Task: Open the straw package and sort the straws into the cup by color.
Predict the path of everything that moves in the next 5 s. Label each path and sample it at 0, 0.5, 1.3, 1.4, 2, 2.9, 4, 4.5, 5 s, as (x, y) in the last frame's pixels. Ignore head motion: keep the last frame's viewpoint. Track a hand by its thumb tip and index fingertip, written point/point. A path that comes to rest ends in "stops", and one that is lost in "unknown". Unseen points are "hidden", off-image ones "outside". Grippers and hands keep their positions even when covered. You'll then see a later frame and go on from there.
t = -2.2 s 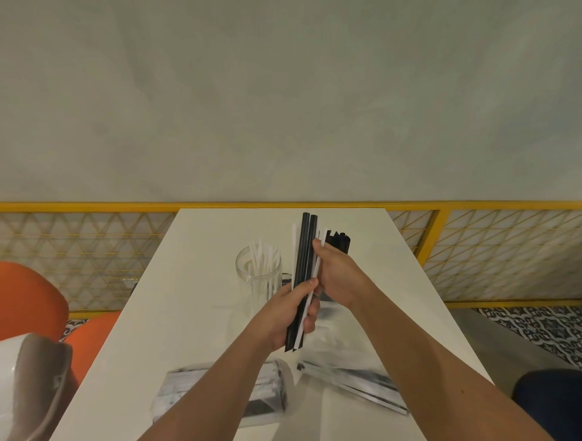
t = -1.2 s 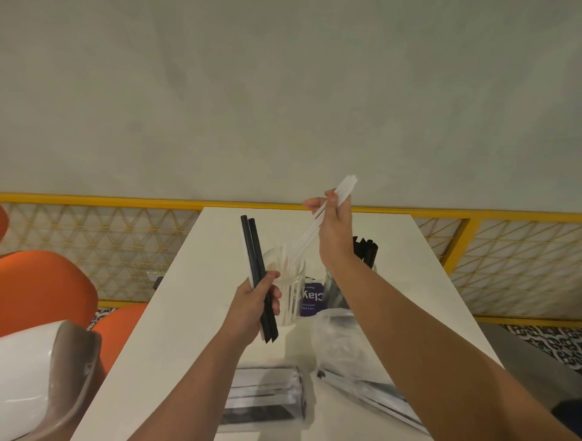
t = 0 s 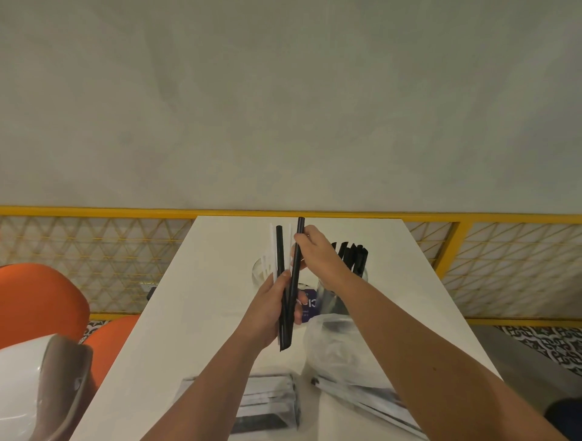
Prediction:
clear plastic wrapper: (350, 364) (350, 364) (350, 364) (350, 364) (350, 364) (350, 364) (363, 385) (359, 384) (367, 392)
bunch of black straws: (288, 284) (317, 283) (372, 222) (366, 228) (343, 271) hidden hidden hidden hidden
few white straws: (274, 273) (291, 281) (284, 289) (284, 289) (291, 281) (288, 265) (275, 288) hidden hidden
bunch of black straws: hidden hidden hidden hidden hidden hidden (364, 388) (362, 385) (362, 365)
bunch of white straws: hidden hidden hidden hidden hidden hidden hidden (360, 381) (368, 362)
left hand: (289, 270)/(303, 270) (311, 277)/(310, 296) (298, 284)/(303, 299) (297, 282)/(302, 298) (306, 274)/(308, 294) (270, 274)/(266, 255) (336, 377)/(327, 372) (313, 368)/(323, 363) (318, 367)/(322, 341)
right hand: (297, 234)/(292, 239) (303, 232)/(307, 239) (383, 173)/(381, 177) (374, 179)/(371, 183) (323, 206)/(331, 192) (290, 234)/(284, 234) (359, 396)/(352, 376) (353, 387)/(352, 374) (349, 366)/(343, 359)

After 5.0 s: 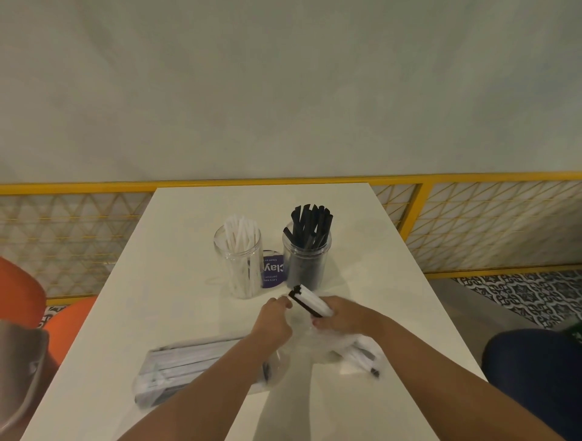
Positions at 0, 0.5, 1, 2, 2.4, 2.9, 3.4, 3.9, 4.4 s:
clear plastic wrapper: (327, 343) (331, 348) (295, 325) stops
bunch of black straws: (326, 320) (308, 279) (291, 251) (254, 248) (215, 240) (194, 236) (216, 235) (233, 239) (238, 237)
bunch of white straws: (332, 316) (319, 273) (305, 248) (274, 244) (265, 221) (242, 197) (239, 247) hidden hidden
pair of white straws: hidden hidden hidden hidden (221, 230) (207, 233) (230, 233) (246, 232) (252, 225)
left hand: (285, 326)/(289, 302) (287, 325)/(286, 298) (308, 283)/(311, 248) (268, 249)/(277, 251) (235, 247)/(240, 252) (219, 242)/(222, 250) (238, 241)/(243, 251) (254, 249)/(257, 262) (257, 247)/(257, 255)
right hand: (313, 322)/(308, 316) (292, 266)/(293, 269) (282, 227)/(281, 235) (273, 215)/(275, 229) (270, 193)/(266, 195) (248, 175)/(239, 178) (220, 174)/(216, 178) (292, 122)/(281, 128) (227, 181)/(245, 187)

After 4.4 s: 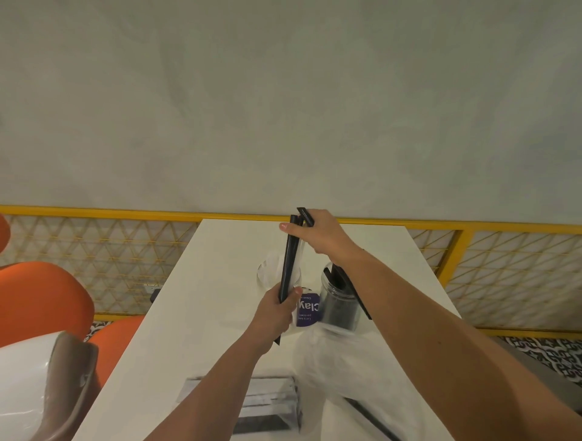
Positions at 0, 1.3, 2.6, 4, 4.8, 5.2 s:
bunch of black straws: (286, 275) (358, 237) (351, 275) hidden hidden hidden
pair of white straws: (296, 264) (285, 266) (299, 245) (279, 291) hidden hidden
single black straw: (371, 417) (371, 417) (371, 417) (356, 391) (370, 386) (376, 379)
left hand: (301, 286)/(299, 294) (287, 271)/(298, 283) (279, 289)/(265, 260) (315, 368)/(319, 356) (330, 352)/(335, 350) (319, 350)/(322, 362)
right hand: (280, 223)/(294, 228) (367, 191)/(364, 188) (304, 218)/(296, 217) (348, 393)/(348, 377) (360, 384)/(354, 373) (366, 383)/(372, 384)

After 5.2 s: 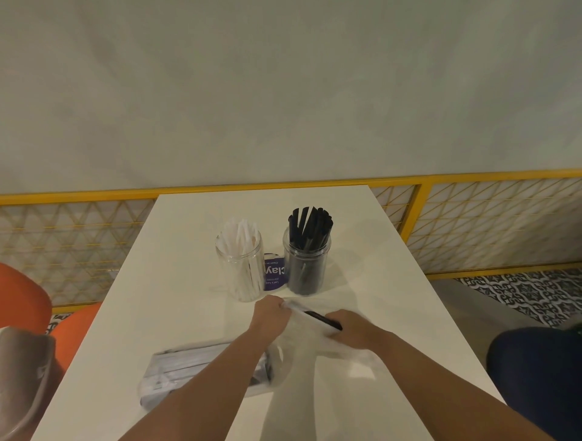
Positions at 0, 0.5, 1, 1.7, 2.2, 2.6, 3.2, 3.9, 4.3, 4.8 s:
clear plastic wrapper: (318, 329) (314, 312) (307, 304) (314, 335) stops
single black straw: (338, 327) (332, 316) (328, 305) (339, 264) (312, 259) (296, 244) (263, 230) (234, 226) (211, 225) (182, 222)
bunch of white straws: (332, 331) (327, 318) (322, 308) (333, 264) (308, 259) (294, 245) (273, 241) (265, 237) (261, 208) (248, 201)
left hand: (285, 309)/(288, 319) (278, 296)/(296, 288) (300, 281)/(306, 273) (303, 312)/(300, 300) (329, 277)/(329, 290) (304, 257)/(300, 263) (286, 252)/(283, 256) (252, 242)/(252, 261) (244, 245)/(231, 258) (215, 247)/(207, 254)
right hand: (331, 333)/(335, 332) (309, 319)/(313, 319) (309, 306)/(303, 302) (317, 228)/(316, 242) (293, 219)/(294, 226) (286, 226)/(297, 228) (270, 217)/(269, 225) (238, 201)/(248, 208) (263, 176)/(259, 185) (259, 171)/(253, 174)

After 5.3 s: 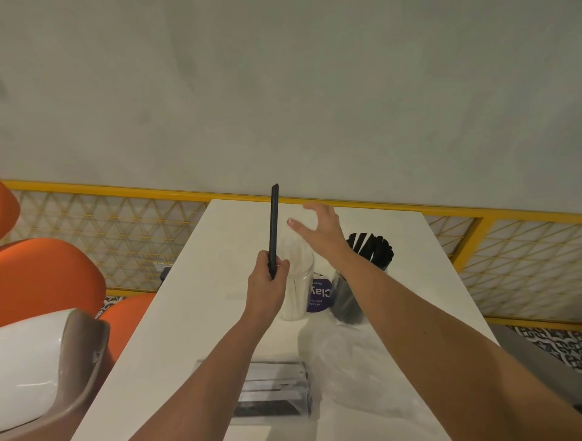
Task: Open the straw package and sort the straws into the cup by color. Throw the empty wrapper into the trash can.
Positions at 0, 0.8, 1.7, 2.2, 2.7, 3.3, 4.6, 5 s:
clear plastic wrapper: (359, 373) (359, 373) (363, 374) (356, 344) (316, 300) (220, 272) hidden (37, 413)
white trash can swing lid: (29, 366) (29, 366) (29, 366) (29, 366) (29, 366) (29, 366) (7, 355) (23, 356)
single black straw: (273, 238) (374, 237) hidden hidden hidden hidden hidden hidden
left hand: (284, 257)/(280, 268) (352, 277)/(347, 247) (336, 316)/(330, 289) (365, 357)/(350, 309) (315, 279)/(321, 275) (215, 266)/(224, 248) (28, 362)/(23, 358) (214, 366)/(200, 329)
right hand: (288, 218)/(301, 204) (384, 184)/(375, 182) (371, 399)/(360, 327) (364, 315)/(349, 314) (307, 328)/(306, 273) (210, 281)/(196, 274) (127, 325)/(123, 317) (213, 363)/(213, 336)

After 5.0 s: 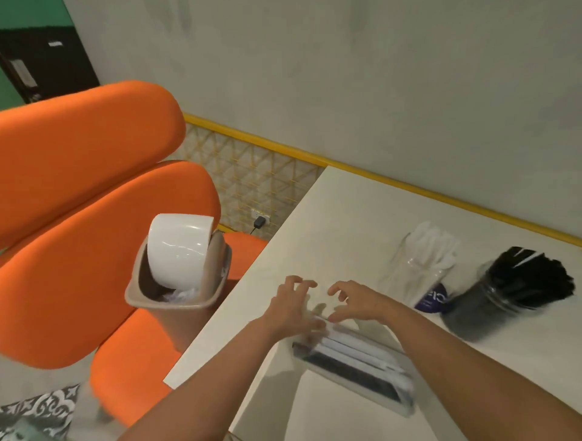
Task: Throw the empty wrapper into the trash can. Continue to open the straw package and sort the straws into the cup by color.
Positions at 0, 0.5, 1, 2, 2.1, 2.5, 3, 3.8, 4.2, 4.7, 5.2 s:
plastic package of black and white straws: (353, 362) (387, 371) (425, 377) (436, 366) (436, 367) (431, 371) (447, 364) (440, 380) (422, 371) (417, 364) (412, 375)
left hand: (327, 322)/(316, 284) (363, 363)/(362, 326) (422, 373)/(402, 327) (451, 333)/(444, 342) (451, 338)/(445, 341) (459, 325)/(449, 326) (457, 304)/(455, 285) (401, 327)/(394, 340) (359, 301)/(373, 280) (354, 314)/(374, 295) (378, 346)/(365, 342)
right hand: (328, 319)/(327, 294) (372, 328)/(382, 354) (424, 359)/(424, 354) (533, 310)/(545, 271) (529, 295)/(547, 247) (468, 319)/(430, 309) (474, 322)/(477, 298) (543, 289)/(537, 304) (483, 305)/(470, 319) (475, 360)/(471, 351) (483, 348)/(473, 346)

